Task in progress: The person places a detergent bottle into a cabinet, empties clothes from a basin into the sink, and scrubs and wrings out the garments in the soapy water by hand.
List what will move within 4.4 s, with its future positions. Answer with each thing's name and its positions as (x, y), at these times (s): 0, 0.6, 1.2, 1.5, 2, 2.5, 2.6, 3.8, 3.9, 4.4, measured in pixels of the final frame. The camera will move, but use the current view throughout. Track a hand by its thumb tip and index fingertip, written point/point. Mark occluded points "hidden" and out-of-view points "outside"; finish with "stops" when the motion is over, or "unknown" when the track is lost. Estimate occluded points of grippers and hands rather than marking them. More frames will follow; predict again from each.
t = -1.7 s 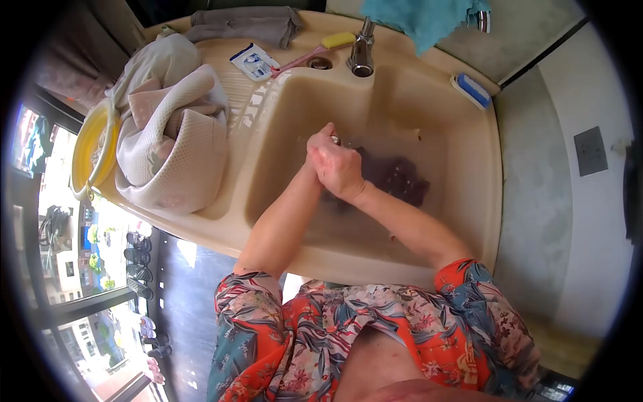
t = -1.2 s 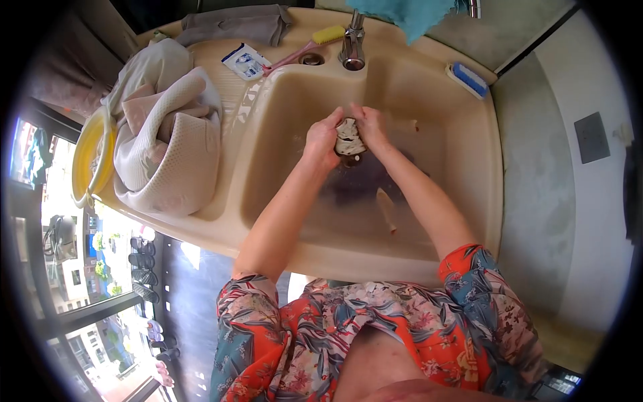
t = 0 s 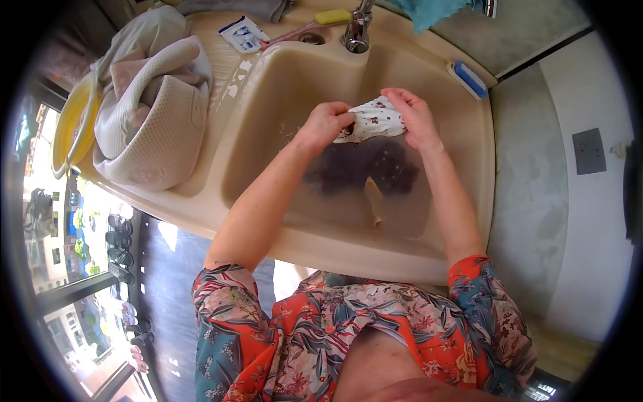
white patterned sock with dark trim: (374, 120) (374, 121) (339, 115) (334, 128) (336, 124) (338, 119) (338, 111) (338, 125) (338, 125) (365, 124)
left hand: (355, 115)/(357, 117) (350, 138)/(341, 136) (315, 94)/(322, 99) (320, 92)/(327, 97) (311, 92)/(318, 99) (336, 103)/(334, 105) (326, 96)/(327, 96) (332, 92)/(340, 97) (327, 93)/(336, 99) (342, 126)/(332, 131)
right hand: (386, 101)/(382, 97) (402, 101)/(405, 105) (350, 104)/(347, 101) (323, 88)/(326, 100) (304, 100)/(312, 109) (348, 110)/(348, 113) (358, 107)/(355, 110) (331, 84)/(331, 95) (336, 84)/(332, 93) (375, 113)/(373, 113)

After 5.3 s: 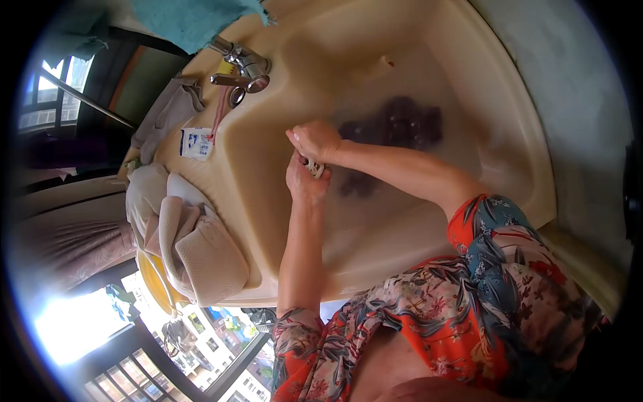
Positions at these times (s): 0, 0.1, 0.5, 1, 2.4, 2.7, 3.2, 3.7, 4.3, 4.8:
white patterned sock with dark trim: (314, 166) (324, 154) (358, 115) (355, 143) (358, 152) (362, 122) (401, 166) (364, 130) (369, 119) (355, 141)
left hand: (296, 151)/(307, 147) (298, 154)/(309, 151) (327, 118)/(332, 123) (336, 141)/(344, 136) (345, 137)/(347, 137) (348, 137)/(350, 136) (385, 165)/(384, 162) (338, 136)/(343, 137) (330, 129)/(336, 127) (340, 123)/(350, 120)
right hand: (289, 148)/(300, 150) (293, 154)/(303, 153) (366, 90)/(372, 92) (325, 157)/(330, 157) (364, 146)/(369, 140) (370, 107)/(371, 101) (416, 161)/(422, 156) (377, 110)/(379, 111) (380, 98)/(381, 99) (344, 119)/(348, 120)

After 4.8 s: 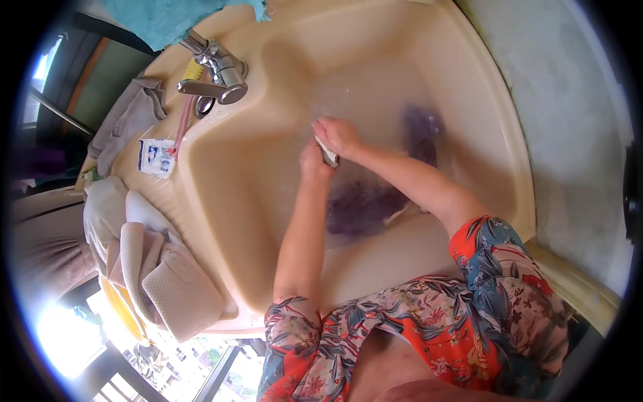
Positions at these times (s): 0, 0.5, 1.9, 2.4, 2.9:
white patterned sock with dark trim: (328, 152) (325, 156) (339, 140) (308, 174) (289, 163)
left hand: (312, 132)/(322, 129) (313, 141)/(322, 137) (305, 148)/(310, 150) (292, 142)/(302, 142) (306, 164)/(305, 161)
right hand: (318, 128)/(321, 130) (299, 181)/(303, 175) (346, 141)/(335, 134) (326, 197)/(313, 197) (288, 145)/(274, 146)

